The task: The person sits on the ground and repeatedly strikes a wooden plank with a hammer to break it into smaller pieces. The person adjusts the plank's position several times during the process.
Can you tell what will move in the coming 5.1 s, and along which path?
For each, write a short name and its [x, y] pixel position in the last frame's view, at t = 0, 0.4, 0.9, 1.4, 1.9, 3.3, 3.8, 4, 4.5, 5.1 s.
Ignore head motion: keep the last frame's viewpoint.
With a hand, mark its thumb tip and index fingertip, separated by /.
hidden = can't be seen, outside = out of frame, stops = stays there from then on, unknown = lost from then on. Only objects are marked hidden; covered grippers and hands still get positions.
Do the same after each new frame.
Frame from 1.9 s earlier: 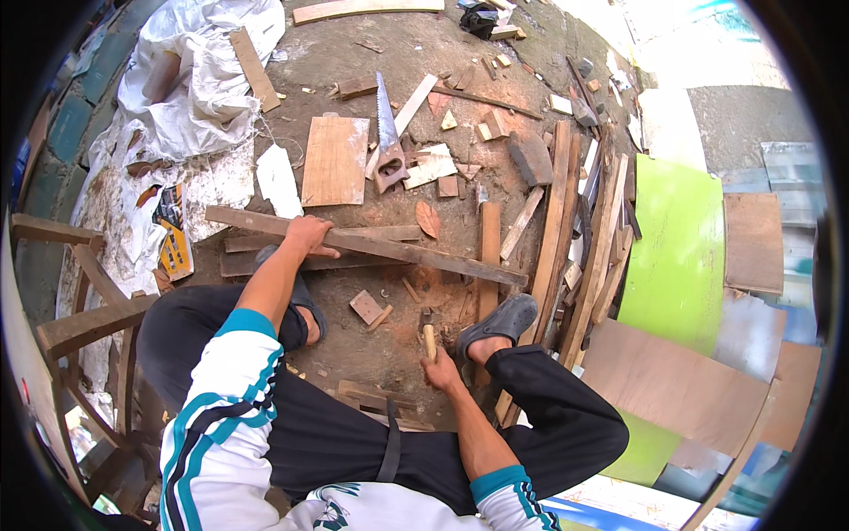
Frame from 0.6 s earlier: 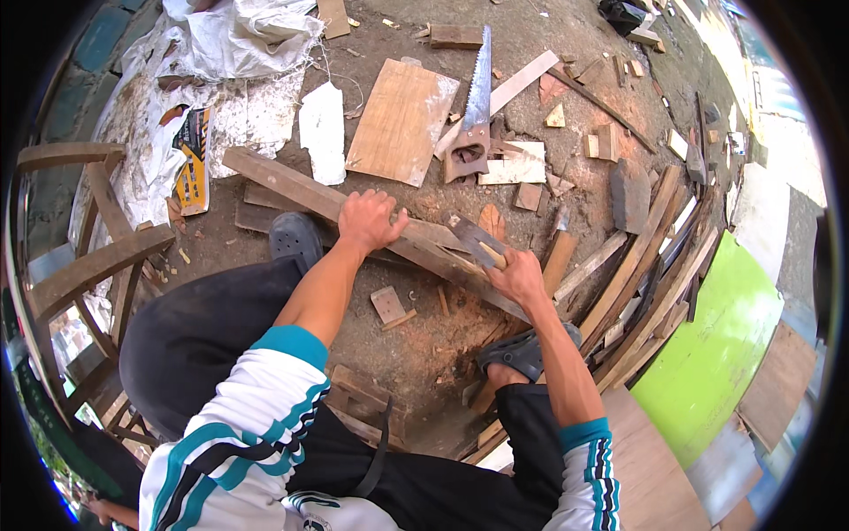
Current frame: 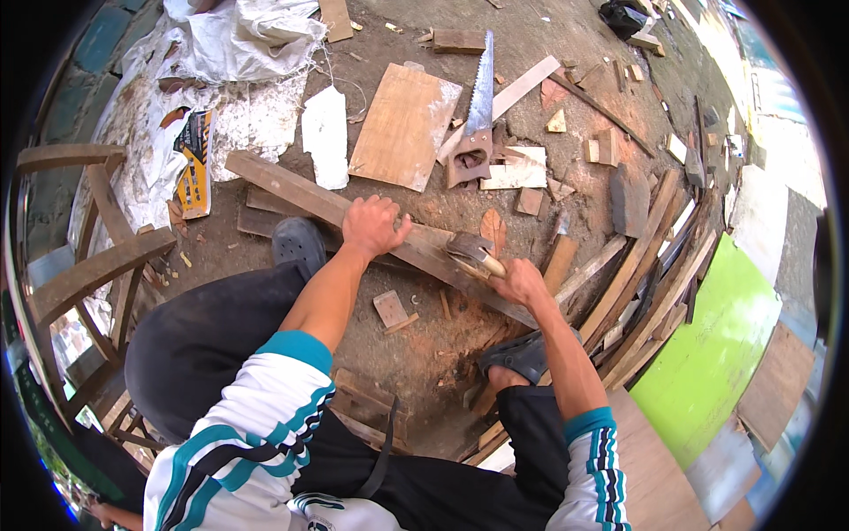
long wooden plank: [393, 239] [394, 239] [393, 238] [392, 236] [399, 231] [400, 222] [415, 248] [410, 248] [395, 249] [399, 247]
claw hammer with wooden handle: [486, 260] [486, 260] [488, 254] [477, 244] [517, 289] [502, 261] [524, 372] [498, 352] [397, 285] [392, 280]
left hand: [405, 217]/[391, 219] [406, 217]/[391, 220] [408, 220]/[392, 215] [411, 220]/[389, 223] [386, 236]/[399, 223] [410, 252]/[408, 214] [394, 264]/[394, 214] [393, 262]/[389, 212] [368, 222]/[339, 182] [363, 219]/[337, 181]
right hand: [491, 277]/[499, 271] [494, 279]/[502, 273] [489, 275]/[498, 269] [492, 267]/[500, 262] [515, 309]/[522, 308] [506, 294]/[513, 294] [505, 391]/[507, 395] [484, 367]/[490, 378] [399, 306]/[410, 311] [389, 304]/[400, 312]

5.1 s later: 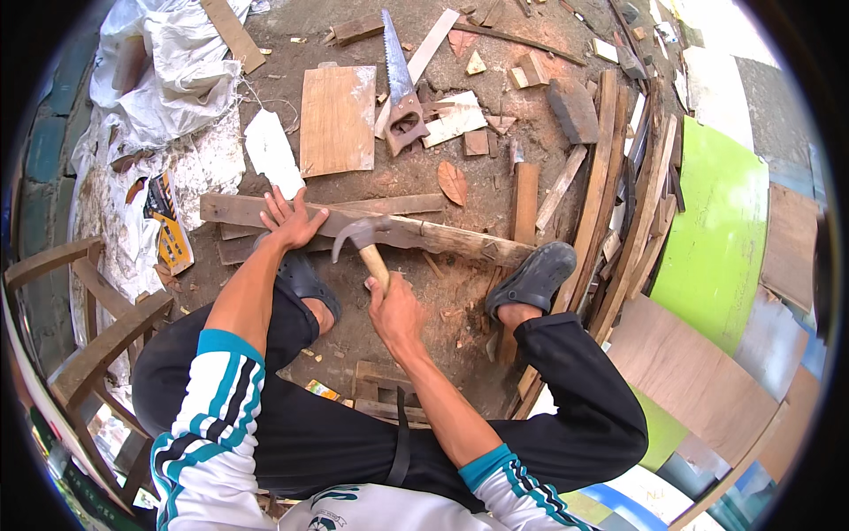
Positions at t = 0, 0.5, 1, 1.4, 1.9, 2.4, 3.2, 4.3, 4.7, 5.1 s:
claw hammer with wooden handle: [370, 255] [448, 266] [507, 301] [500, 294] [467, 261] [454, 295] [473, 264] [445, 287] [456, 292] [446, 299]
left hand: [329, 213]/[296, 189] [339, 225]/[301, 190] [350, 242]/[342, 203] [356, 240]/[345, 206] [369, 197]/[343, 194] [362, 199]/[344, 207] stops
right hand: [374, 277]/[388, 283] [454, 293]/[458, 303] [501, 324]/[492, 333] [494, 319]/[485, 330] [453, 285]/[460, 301] [436, 318]/[441, 329] [450, 283]/[453, 298] [431, 302]/[437, 313] [434, 303]/[438, 309] [433, 317]/[439, 326]

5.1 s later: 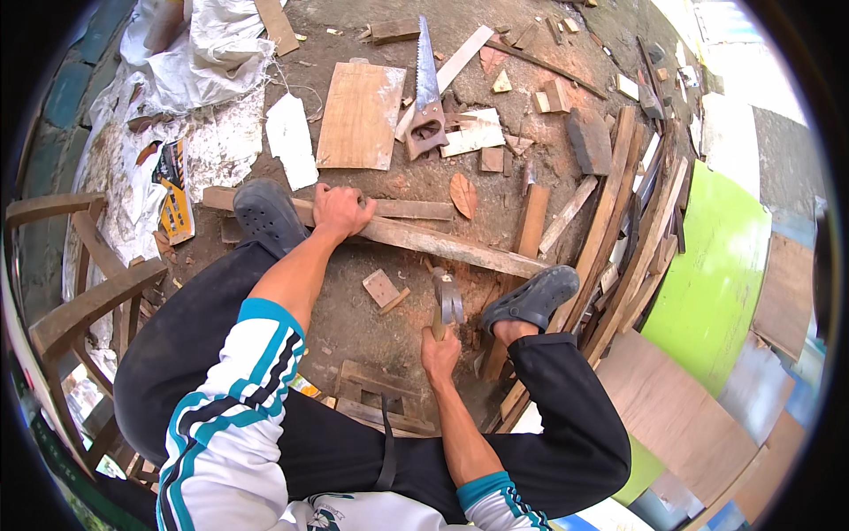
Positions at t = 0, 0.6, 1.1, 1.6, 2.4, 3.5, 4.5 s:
long wooden plank: [381, 230] [385, 229] [393, 214] [401, 213] [423, 221] stops
claw hammer with wooden handle: [443, 309] [451, 317] [451, 308] [465, 311] [492, 277] [447, 306] [434, 304]
left hand: [371, 202]/[356, 204] [373, 201]/[357, 201] [386, 167]/[366, 168] [383, 231]/[381, 192] [412, 237]/[417, 201] stops
right hand: [428, 325]/[432, 334] [440, 339]/[445, 344] [439, 334]/[441, 340] [448, 331]/[448, 337] [468, 291]/[469, 304] [444, 303]/[453, 307] [447, 316]/[462, 316]

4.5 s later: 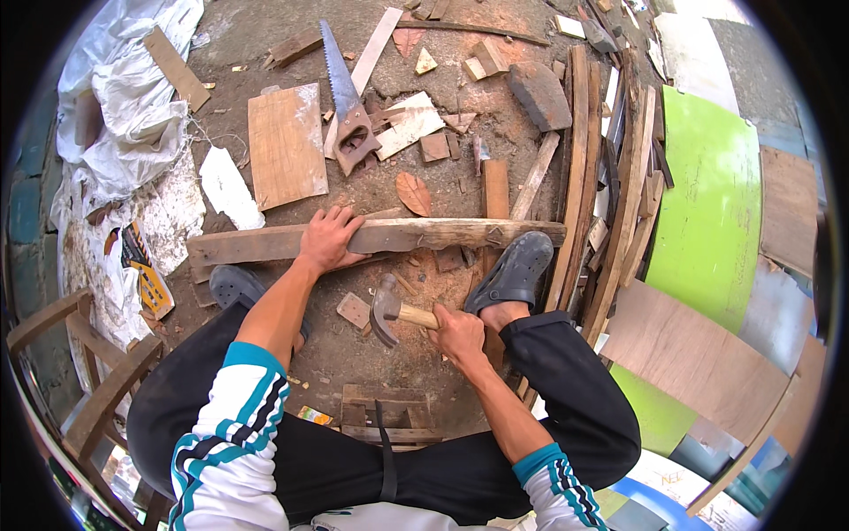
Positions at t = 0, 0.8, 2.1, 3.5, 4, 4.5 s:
claw hammer with wooden handle: [409, 315] [397, 264] [408, 260] [453, 289] [484, 286] [486, 285]
left hand: [363, 255]/[362, 219] [359, 235]/[354, 207] [371, 244]/[364, 210] [375, 258]/[367, 220] stops
right hand: [425, 323]/[440, 320] [408, 280]/[433, 282] [424, 266]/[450, 270] [434, 299]/[437, 311] [450, 290]/[448, 300] [453, 290]/[447, 305]

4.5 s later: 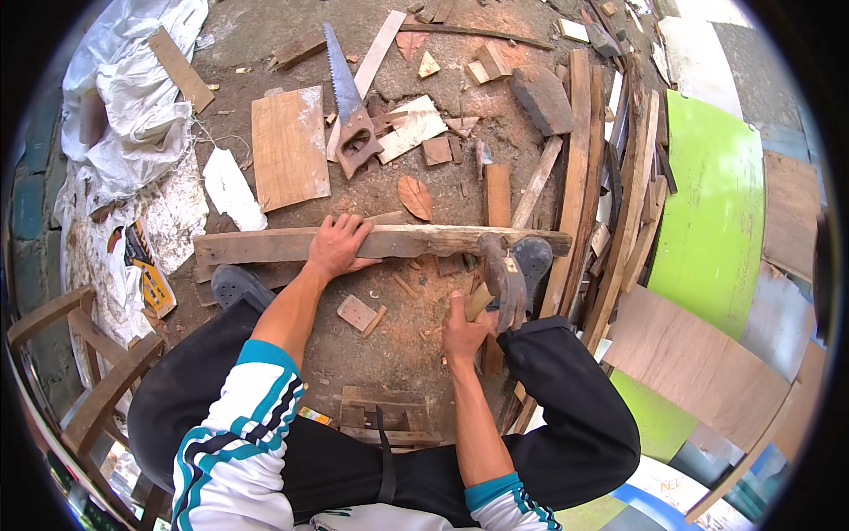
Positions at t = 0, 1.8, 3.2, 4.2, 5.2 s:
claw hammer with wooden handle: [487, 291] [442, 284] [499, 259] [485, 265] [467, 288]
right hand: [454, 295]/[447, 310] [447, 295]/[456, 304] [502, 263]/[474, 296] [478, 280]/[456, 311] [465, 298]/[445, 312]

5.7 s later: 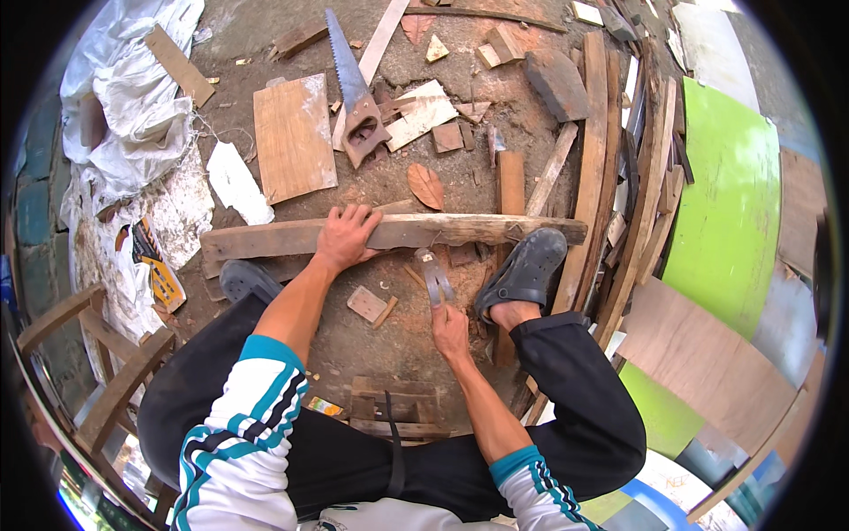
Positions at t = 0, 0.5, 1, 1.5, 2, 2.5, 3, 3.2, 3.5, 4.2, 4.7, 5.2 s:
long wooden plank: [395, 231] [392, 229] [397, 230] [391, 239] [380, 253] [376, 249] [379, 251] [376, 253] [382, 248] [384, 252] [389, 247] [391, 243]
claw hammer with wooden handle: [439, 289] [443, 288] [440, 298] [471, 301] [471, 277] [470, 237] [442, 240] [457, 226] [453, 234] [465, 257] [489, 251] [442, 236]
left hand: [379, 252]/[381, 214] [376, 253]/[377, 214] [382, 250]/[376, 211] [389, 251]/[373, 228] [381, 270]/[370, 240] [375, 260]/[371, 240] [372, 251]/[376, 239] [370, 254]/[376, 240] [373, 255]/[377, 242] [372, 258]/[372, 242] [378, 263]/[367, 240] [378, 262]/[369, 237]
right hand: [438, 302]/[440, 321] [436, 307]/[439, 323] [433, 315]/[437, 333] [458, 319]/[454, 338] [458, 301]/[467, 313] [458, 259]/[479, 263] [450, 247]/[486, 257] [467, 240]/[493, 256] [460, 247]/[489, 257] [472, 271]/[476, 288] [493, 260]/[460, 286] [451, 252]/[445, 286]

